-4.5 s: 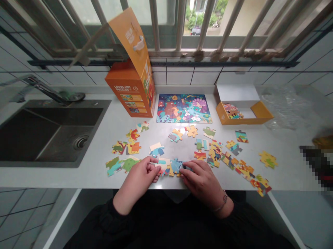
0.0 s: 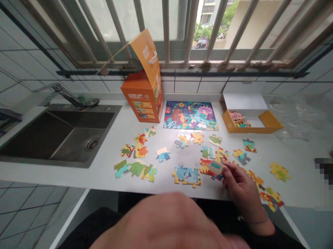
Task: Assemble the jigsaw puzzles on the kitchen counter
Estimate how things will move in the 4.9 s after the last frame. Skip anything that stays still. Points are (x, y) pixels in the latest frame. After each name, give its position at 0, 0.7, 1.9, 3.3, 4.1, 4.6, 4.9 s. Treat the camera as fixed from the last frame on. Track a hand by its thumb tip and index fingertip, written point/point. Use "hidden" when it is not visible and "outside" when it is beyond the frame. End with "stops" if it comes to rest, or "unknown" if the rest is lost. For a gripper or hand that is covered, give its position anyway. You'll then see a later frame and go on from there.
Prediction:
cream, teal and red puzzle piece: (215, 169) (212, 170) (210, 171) (210, 173) (209, 172) (209, 172) (207, 178)
blue and cream puzzle piece: (163, 155) (164, 153) (183, 159) stops
right hand: (224, 168)/(220, 165) (221, 167)/(215, 166) (218, 168)/(213, 166) (218, 168)/(212, 166) (217, 169)/(212, 166) (217, 168)/(213, 166) (215, 172)/(210, 172)

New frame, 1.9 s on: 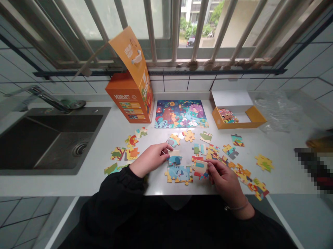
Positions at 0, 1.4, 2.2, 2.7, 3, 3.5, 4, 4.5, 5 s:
cream, teal and red puzzle piece: (201, 168) (201, 170) (200, 170) (200, 170) (198, 176) (192, 185) (186, 192) (150, 169) (150, 168)
blue and cream puzzle piece: (175, 158) (174, 160) (174, 160) (174, 160) (175, 160) (167, 154) (159, 151) stops
left hand: (168, 155)/(173, 152) (167, 156)/(170, 153) (168, 156)/(170, 154) (168, 157)/(169, 154) (172, 166)/(174, 162) (164, 159)/(166, 158) (186, 187)/(186, 184) (149, 166)/(149, 164) (149, 163)/(149, 161)
right hand: (208, 164)/(204, 163) (207, 165)/(203, 163) (207, 165)/(203, 164) (207, 165)/(203, 163) (204, 170)/(200, 169) (199, 176)/(194, 176) (192, 183)/(187, 181) (204, 153)/(200, 144) (201, 150)/(200, 143)

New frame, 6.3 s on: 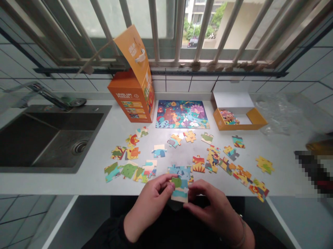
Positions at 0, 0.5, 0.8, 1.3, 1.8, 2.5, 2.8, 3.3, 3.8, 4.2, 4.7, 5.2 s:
green, teal and cream puzzle piece: (180, 190) (183, 197) (184, 192) (171, 187) (176, 200) (200, 175) (190, 184) (176, 192) (188, 174) (186, 174) (185, 149) (185, 149)
left hand: (177, 183)/(179, 178) (179, 194)/(180, 192) (182, 192)/(179, 194) (169, 179)/(174, 178) (177, 191)/(180, 188) (183, 197)/(193, 187) (185, 187)/(182, 173) (176, 182)/(178, 180) (173, 188)/(173, 190) (173, 187)/(172, 193) (174, 187)/(175, 188) (181, 190)/(188, 183)
right hand: (187, 204)/(189, 189) (184, 211)/(186, 201) (185, 202)/(187, 196) (187, 194)/(184, 188) (183, 197)/(186, 202) (208, 173)/(210, 181) (198, 180)/(200, 187) (183, 194)/(181, 197) (192, 174)/(192, 181) (190, 174)/(190, 180) (209, 153)/(207, 146) (202, 169)/(197, 163)

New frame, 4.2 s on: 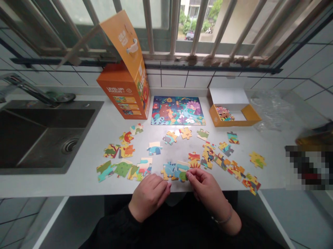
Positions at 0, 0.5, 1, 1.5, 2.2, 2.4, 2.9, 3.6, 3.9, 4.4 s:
green, teal and cream puzzle piece: (182, 172) (181, 144) stops
blue elephant puzzle section: (173, 171) (173, 171) (176, 171) (166, 162) (168, 162) (166, 158) stops
lion body puzzle piece: (194, 160) (194, 160) (194, 158) (189, 167) (191, 171) (191, 171) (190, 170) (186, 199) (197, 192) (196, 185)
lion head puzzle piece: (126, 138) (126, 138) (126, 138) (126, 138) (126, 138) (126, 138) (130, 137) (179, 178) (195, 174) (193, 171)
left hand: (168, 185)/(167, 190) (169, 185)/(170, 186) (176, 187)/(183, 180) (170, 177)/(175, 169) (171, 193)/(178, 184) (141, 163)/(143, 156) (135, 142)/(127, 137) (184, 170)/(187, 167) (199, 167)/(201, 166) (177, 163)/(179, 164)
right hand: (186, 171)/(185, 177) (204, 149)/(203, 143) (197, 166)/(193, 160) (192, 177)/(188, 169) (215, 180)/(214, 169) (234, 179)/(233, 169) (190, 189)/(186, 174) (199, 216)/(188, 212) (207, 204)/(197, 199) (202, 196)/(194, 191)

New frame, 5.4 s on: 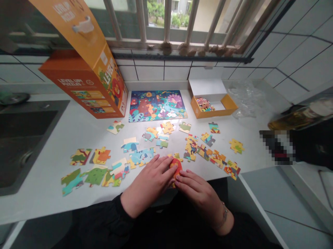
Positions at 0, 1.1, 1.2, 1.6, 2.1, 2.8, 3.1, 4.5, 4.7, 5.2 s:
lion body puzzle piece: (175, 178) hidden hidden hidden (176, 168) (175, 167) (174, 171) (170, 174) stops
lion head puzzle piece: (175, 164) (178, 149) (178, 149) (178, 149) (178, 149) (171, 154) (169, 157) (167, 159) stops
yellow puzzle piece with grey stripe: (205, 152) hidden hidden (206, 153) (152, 168) (147, 173) (147, 173) (149, 183) (149, 182) (142, 180)
red, yellow and dark green puzzle piece: (232, 169) (232, 169) (232, 169) (233, 168) (233, 170) (186, 169) (196, 170) (202, 166) stops
orange spotted animal puzzle piece: (218, 159) (220, 152) (219, 149) (220, 150) (220, 150) (220, 150) (220, 150) (180, 173) (171, 177) (159, 194)
left hand: (171, 178)/(178, 168) (207, 152)/(209, 149) (206, 153)/(208, 148) (206, 151)/(210, 147) (160, 162)/(156, 161) (173, 178)/(178, 166) (168, 180)/(177, 168) (151, 199)/(150, 196) (145, 196)/(150, 192) (155, 193)/(155, 184)
right hand: (182, 189)/(174, 183) (218, 155)/(218, 144) (219, 152)/(218, 144) (233, 169)/(233, 160) (232, 173)/(230, 167) (191, 175)/(189, 159) (201, 177)/(198, 160) (188, 179)/(184, 162) (180, 183)/(174, 165) (173, 195)/(160, 180)

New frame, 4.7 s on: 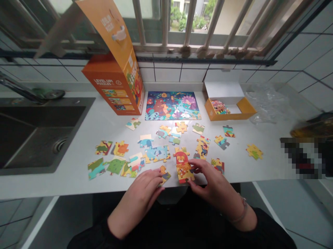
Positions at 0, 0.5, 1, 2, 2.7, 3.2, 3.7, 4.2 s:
orange spotted animal puzzle piece: (185, 173) (176, 186) (175, 179) (164, 171) (181, 169) (222, 164) (246, 156) (247, 154)
yellow puzzle piece with orange patch: (120, 148) (120, 148) (120, 148) (120, 148) (120, 148) (122, 149) (116, 150) (178, 165)
left hand: (160, 187)/(164, 184) (171, 185)/(170, 177) (179, 188)/(176, 181) (160, 194)/(169, 187) (160, 190)/(166, 181) (124, 153)/(125, 143) (124, 146)/(118, 146) (171, 159)/(168, 165)
right hand: (193, 180)/(189, 162) (187, 190)/(176, 174) (183, 175)/(180, 172) (171, 164)/(167, 162) (187, 163)/(185, 161) (229, 158)/(226, 155) (254, 153)/(253, 154) (194, 170)/(191, 161)

